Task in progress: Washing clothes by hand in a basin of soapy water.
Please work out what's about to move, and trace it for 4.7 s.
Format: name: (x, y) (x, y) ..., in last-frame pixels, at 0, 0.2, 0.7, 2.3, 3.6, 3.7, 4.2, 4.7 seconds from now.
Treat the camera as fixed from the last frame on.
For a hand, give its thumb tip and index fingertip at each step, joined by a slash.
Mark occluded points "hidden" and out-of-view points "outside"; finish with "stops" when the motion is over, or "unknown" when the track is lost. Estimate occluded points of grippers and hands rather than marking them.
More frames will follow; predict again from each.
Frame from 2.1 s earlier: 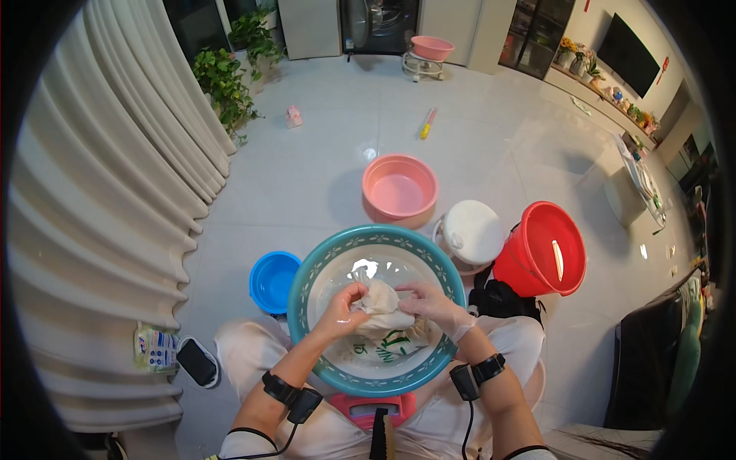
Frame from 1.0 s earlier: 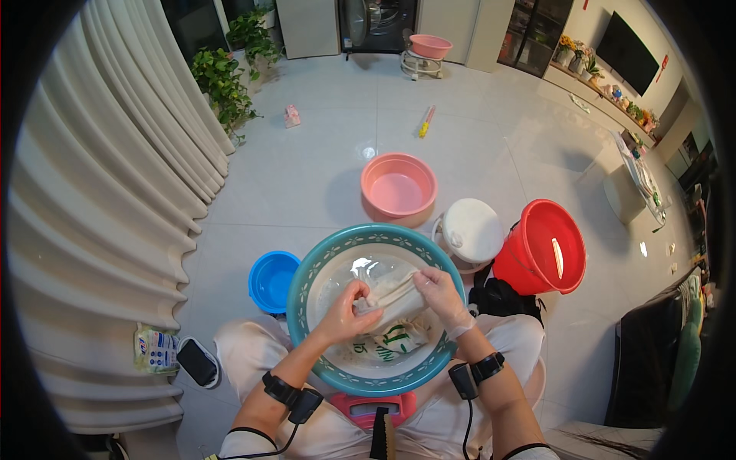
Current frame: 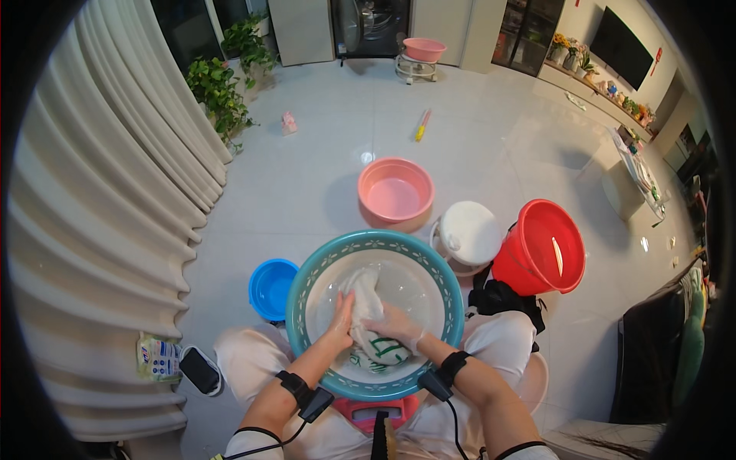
white T-shirt with green lettering: (373, 322) (371, 318) (382, 330) (364, 327) (400, 327) (405, 327) (393, 315) (369, 324)
left hand: (354, 289)/(345, 289) (356, 289)/(382, 296) (362, 302)/(362, 301) (355, 296)/(370, 302) (380, 343)/(386, 316) (379, 352)/(392, 322) (362, 326)/(365, 317) (355, 326)/(368, 313)
right hand: (364, 320)/(366, 301) (346, 342)/(347, 330) (390, 292)/(394, 292) (350, 337)/(351, 328) (414, 313)/(413, 303) (425, 305)/(424, 295) (425, 288)/(428, 284) (372, 342)/(367, 307)

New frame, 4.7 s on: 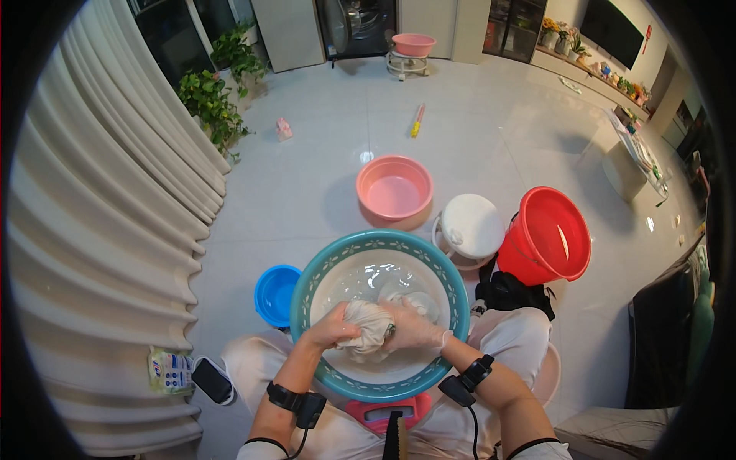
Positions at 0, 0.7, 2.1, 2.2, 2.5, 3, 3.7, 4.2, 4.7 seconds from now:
white T-shirt with green lettering: (374, 325) (393, 329) (369, 330) (368, 332) (358, 316) (382, 317) (364, 318) (382, 328) (374, 333)
left hand: (359, 328)/(371, 314) (359, 329)/(365, 320) (352, 288)/(363, 292) (349, 287)/(365, 293) (348, 291)/(369, 294) (358, 298)/(353, 294) (344, 288)/(364, 294) (364, 294)/(365, 299) (356, 292)/(368, 297)
right hand: (377, 343)/(370, 309) (404, 310)/(390, 305) (366, 319)/(360, 300) (363, 321)/(357, 302) (353, 331)/(353, 307) (388, 297)/(399, 287) (349, 346)/(341, 329) (384, 296)/(390, 295) (369, 322)/(371, 302)

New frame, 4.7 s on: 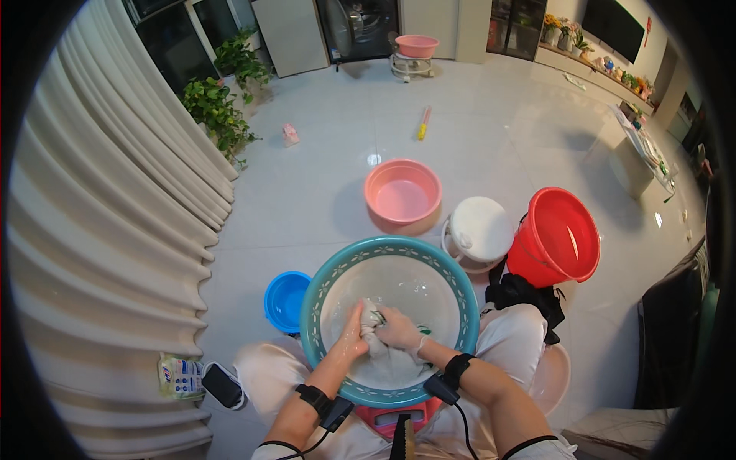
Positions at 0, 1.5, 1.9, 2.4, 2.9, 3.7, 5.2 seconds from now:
white T-shirt with green lettering: (379, 339) (376, 325) (389, 328) (381, 346) (394, 338) (372, 346) (392, 317)
left hand: (360, 299)/(372, 304) (358, 311)/(377, 311) (369, 302)/(362, 301) (351, 296)/(365, 297) (375, 304)/(387, 307) (361, 299)/(378, 302) (371, 336)/(375, 308)
right hand: (374, 329)/(375, 309) (354, 349)/(354, 342) (394, 290)/(398, 288) (361, 327)/(361, 309) (380, 296)/(386, 298) (361, 337)/(362, 323) (414, 323)/(412, 304)

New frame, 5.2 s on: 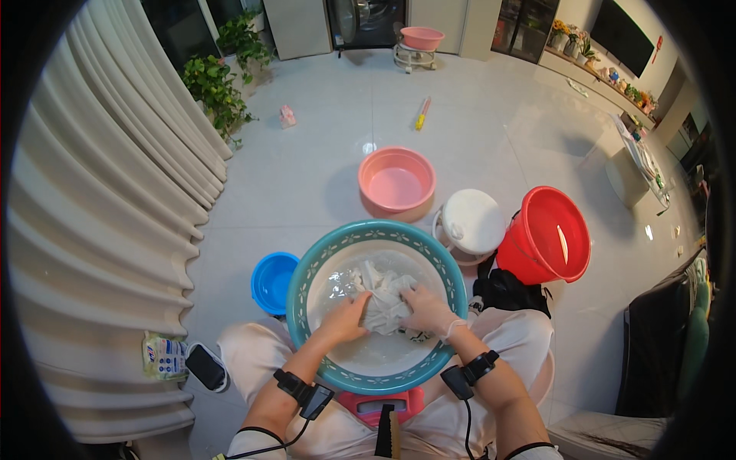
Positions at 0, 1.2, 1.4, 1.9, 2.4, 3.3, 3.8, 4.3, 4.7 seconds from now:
white T-shirt with green lettering: (385, 302) (382, 321) (383, 324) (383, 326) (376, 327) (376, 315) (375, 315) (381, 307) (364, 323)
left hand: (362, 320)/(369, 292) (368, 303)/(361, 297) (366, 300)/(366, 291) (366, 302)/(366, 286) (374, 306)/(377, 284) (339, 280)/(343, 271) (347, 279)/(349, 272) (326, 275)/(327, 272) (346, 277)/(358, 280)
right hand: (406, 310)/(406, 291) (391, 329)/(389, 325) (401, 301)/(394, 292) (401, 308)/(402, 304) (394, 318)/(388, 297) (422, 283)/(421, 285) (402, 298)/(397, 285) (396, 283)/(399, 269) (360, 313)/(361, 292)

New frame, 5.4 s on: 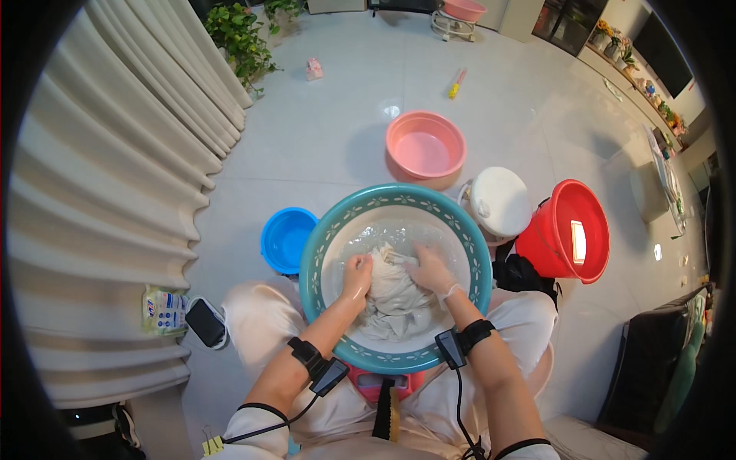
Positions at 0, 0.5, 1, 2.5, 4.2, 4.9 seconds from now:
white T-shirt with green lettering: (392, 292) (386, 308) (398, 289) (392, 279) (388, 283) (395, 259)
left hand: (366, 253)/(371, 259) (389, 263)/(397, 264) (377, 248)/(362, 255) (401, 276)/(401, 266) (357, 232)/(371, 229) (284, 153)/(292, 144)
right hand: (402, 262)/(408, 245) (385, 273)/(388, 270) (427, 250)/(418, 258) (445, 257)/(436, 236) (414, 274)/(407, 259) (472, 132)/(472, 131)

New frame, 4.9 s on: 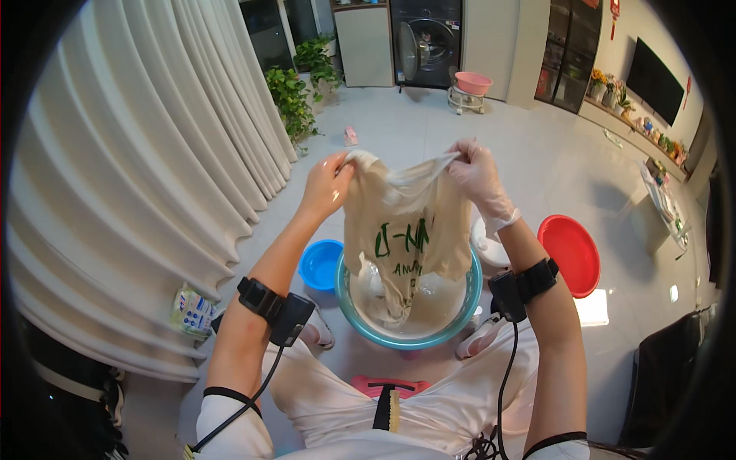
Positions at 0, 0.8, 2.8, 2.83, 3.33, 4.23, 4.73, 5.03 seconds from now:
white T-shirt with green lettering: (405, 230) (410, 162) (404, 293) (404, 294) (397, 296) (406, 299) (407, 296) (400, 292)
left hand: (350, 162)/(352, 160) (354, 55)/(360, 50) (416, 332)/(412, 331) (416, 335)/(411, 334) (408, 334)/(410, 335) (413, 327)/(416, 319) (414, 334)/(415, 319) (423, 338)/(426, 319)
right hand: (445, 156)/(447, 157) (448, 31)/(441, 31) (400, 305)/(396, 295) (401, 304)/(397, 295) (401, 269)/(400, 261) (409, 273)/(410, 270) (415, 292)/(419, 281) (397, 304)/(393, 289)

